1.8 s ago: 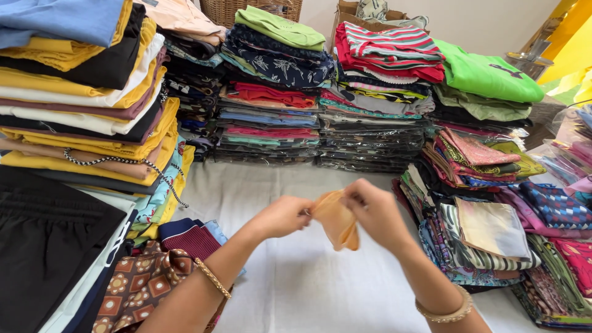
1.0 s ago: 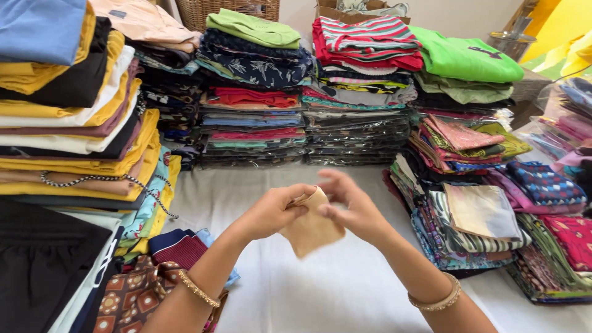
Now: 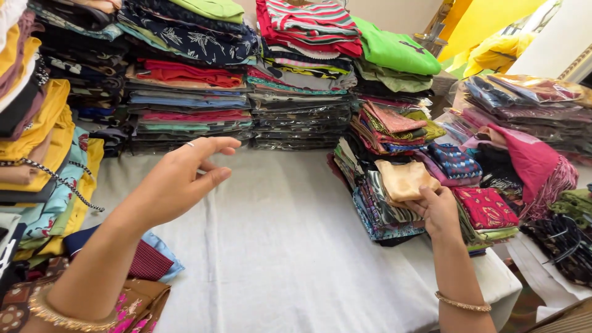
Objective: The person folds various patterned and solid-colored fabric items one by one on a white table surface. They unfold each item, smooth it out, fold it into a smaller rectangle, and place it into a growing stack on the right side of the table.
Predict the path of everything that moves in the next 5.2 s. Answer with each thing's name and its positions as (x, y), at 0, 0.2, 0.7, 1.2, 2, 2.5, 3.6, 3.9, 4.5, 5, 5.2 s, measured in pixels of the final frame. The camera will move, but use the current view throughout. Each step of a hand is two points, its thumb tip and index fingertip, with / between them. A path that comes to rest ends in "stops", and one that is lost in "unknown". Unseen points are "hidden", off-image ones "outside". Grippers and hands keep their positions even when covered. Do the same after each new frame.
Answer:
maroon cloth with navy border: (143, 258) (143, 258) (143, 258) (173, 209) (268, 179) (300, 214) (267, 216) (265, 220) (259, 211) (257, 215) (254, 213)
left hand: (226, 171)/(235, 142) (199, 174)/(206, 145) (153, 216)/(151, 208) (159, 194)/(163, 192) (247, 139)/(254, 140) (256, 177)/(255, 168) (187, 253)/(196, 248) (192, 209)/(189, 210) (243, 197)/(240, 187) (206, 198)/(197, 181) (185, 189)/(183, 178)
right hand: (424, 185)/(426, 183) (430, 193)/(446, 182) (398, 199)/(399, 191) (374, 179)/(371, 160) (290, 173)/(284, 166) (321, 163)/(318, 154) (350, 227)/(340, 221) (325, 197)/(321, 192) (270, 194)/(269, 179) (306, 191)/(315, 180) (308, 203)/(324, 197)

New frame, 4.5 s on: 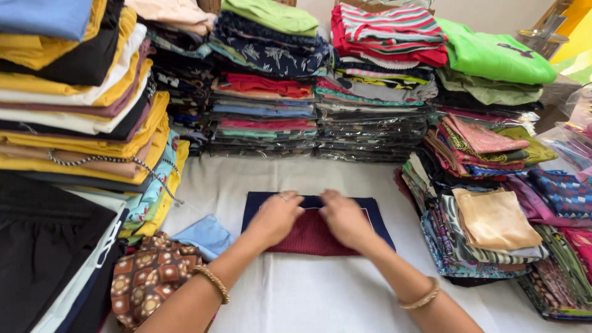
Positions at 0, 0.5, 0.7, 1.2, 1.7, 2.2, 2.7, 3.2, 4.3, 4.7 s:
maroon cloth with navy border: (313, 228) (309, 230) (306, 228) (273, 228) (267, 229) (277, 231) (277, 230) (421, 156) (492, 146) (492, 146)
left hand: (298, 211)/(296, 199) (263, 206)/(257, 188) (245, 196)/(245, 185) (234, 183)/(237, 178) (242, 187)/(245, 184) (254, 235)/(257, 214) (251, 207)/(249, 194) (246, 211)/(245, 195) (233, 206)/(236, 195) (205, 228)/(209, 217)
right hand: (325, 210)/(326, 194) (364, 209)/(375, 198) (365, 222)/(383, 218) (285, 196)/(294, 191) (297, 182)/(296, 193) (303, 217)/(315, 214) (293, 212)/(304, 185) (439, 133)/(433, 118) (492, 151)/(520, 131) unknown

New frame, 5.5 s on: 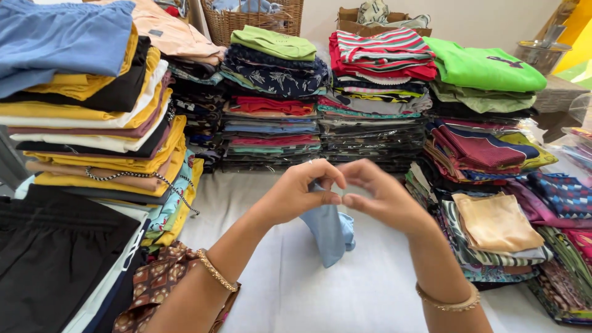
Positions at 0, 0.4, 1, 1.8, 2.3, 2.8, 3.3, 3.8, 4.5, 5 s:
light blue satin cloth: (327, 228) (321, 227) (353, 219) (330, 196) (322, 258) (321, 245) (319, 210) (325, 203) (320, 227) (296, 217)
left hand: (336, 200)/(336, 186) (334, 193)/(339, 179) (283, 190)/(287, 185) (271, 199)/(274, 193) (261, 254)/(265, 247) (272, 227)/(269, 214) (265, 196)/(266, 179) (265, 186)/(265, 181) (264, 232)/(268, 228) (263, 213)/(267, 211)
right hand: (348, 191)/(348, 183) (331, 212)/(326, 192) (450, 159)/(450, 147) (410, 213)/(404, 205) (397, 253)/(392, 249) (363, 221)/(364, 210) (383, 193)/(380, 182) (392, 188)/(389, 182) (376, 234)/(368, 230) (284, 237)/(272, 235)

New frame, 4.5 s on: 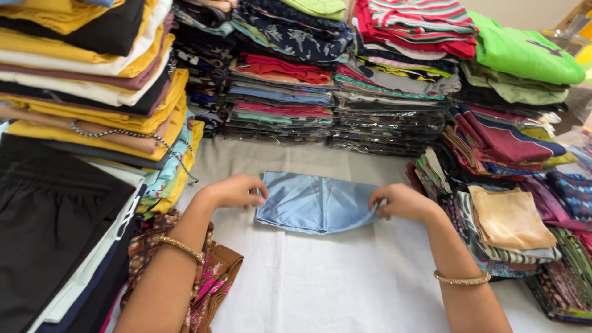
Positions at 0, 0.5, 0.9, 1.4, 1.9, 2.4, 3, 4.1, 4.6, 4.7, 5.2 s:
light blue satin cloth: (320, 203) (295, 191) (290, 196) (295, 197) (311, 199) (308, 199) (403, 207) (477, 212) (523, 224) stops
brown checkered flower-print scarf: (157, 248) (157, 248) (157, 248) (157, 248) (157, 248) (157, 248) (157, 248) (157, 248) (303, 204) (360, 211) (387, 214)
left hand: (261, 204)/(265, 200) (260, 184)/(264, 182) (259, 185)/(265, 178) (266, 229)/(277, 210) (286, 199)/(288, 193) (290, 186)/(291, 173) (277, 181)/(279, 162) (220, 183)/(227, 176) (301, 178)/(310, 177) (338, 180)/(350, 182) (355, 181)/(364, 160)
right hand: (378, 214)/(369, 210) (282, 211)/(270, 208) (292, 212)/(272, 206) (327, 219)/(319, 213) (340, 199)/(337, 201) (321, 217)/(318, 201) (420, 192)/(412, 187) (479, 212)/(478, 190) (397, 184)/(387, 151) (375, 196)/(367, 165) (373, 187)/(375, 172)

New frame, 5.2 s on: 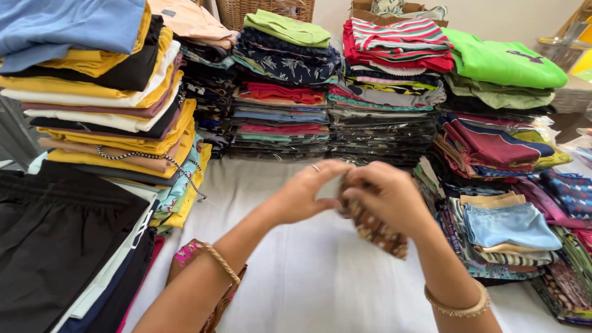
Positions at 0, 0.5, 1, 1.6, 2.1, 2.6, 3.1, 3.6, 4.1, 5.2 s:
brown checkered flower-print scarf: (374, 222) (255, 218) (252, 219) (333, 227) (313, 221) (317, 231) (317, 229) (320, 235) (318, 242) (321, 229)
left hand: (334, 191)/(340, 171) (219, 176)/(231, 173) (297, 212)/(299, 205) (250, 172)/(252, 166) (246, 197)/(255, 192) (283, 218)/(290, 200) (311, 212)/(317, 194) (302, 188)/(303, 183) (312, 199)/(312, 195) (276, 192)/(276, 181)
right hand: (353, 196)/(353, 182) (359, 220)/(351, 212) (314, 208)/(313, 205) (385, 174)/(383, 162) (421, 203)/(405, 193) (367, 206)/(365, 195) (363, 190)/(359, 187) (365, 188)/(365, 183) (321, 210)/(320, 195) (373, 207)/(370, 202)

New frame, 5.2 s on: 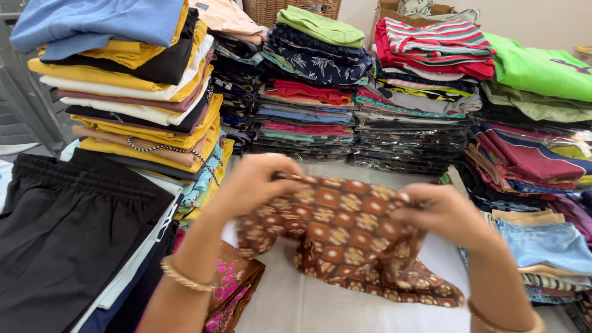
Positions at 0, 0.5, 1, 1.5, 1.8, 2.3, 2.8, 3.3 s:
brown checkered flower-print scarf: (342, 233) (347, 231) (409, 178) (345, 266) (335, 275) (339, 279) (333, 260) (323, 250)
left hand: (301, 193)/(301, 181) (255, 158)/(260, 155) (211, 124)/(213, 109) (165, 299)/(174, 274) (158, 328)/(181, 307) (254, 213)/(252, 210) (251, 200)/(246, 195) (227, 161)/(231, 160)
right hand: (398, 215)/(394, 209) (447, 190)/(444, 183) outside outside unknown

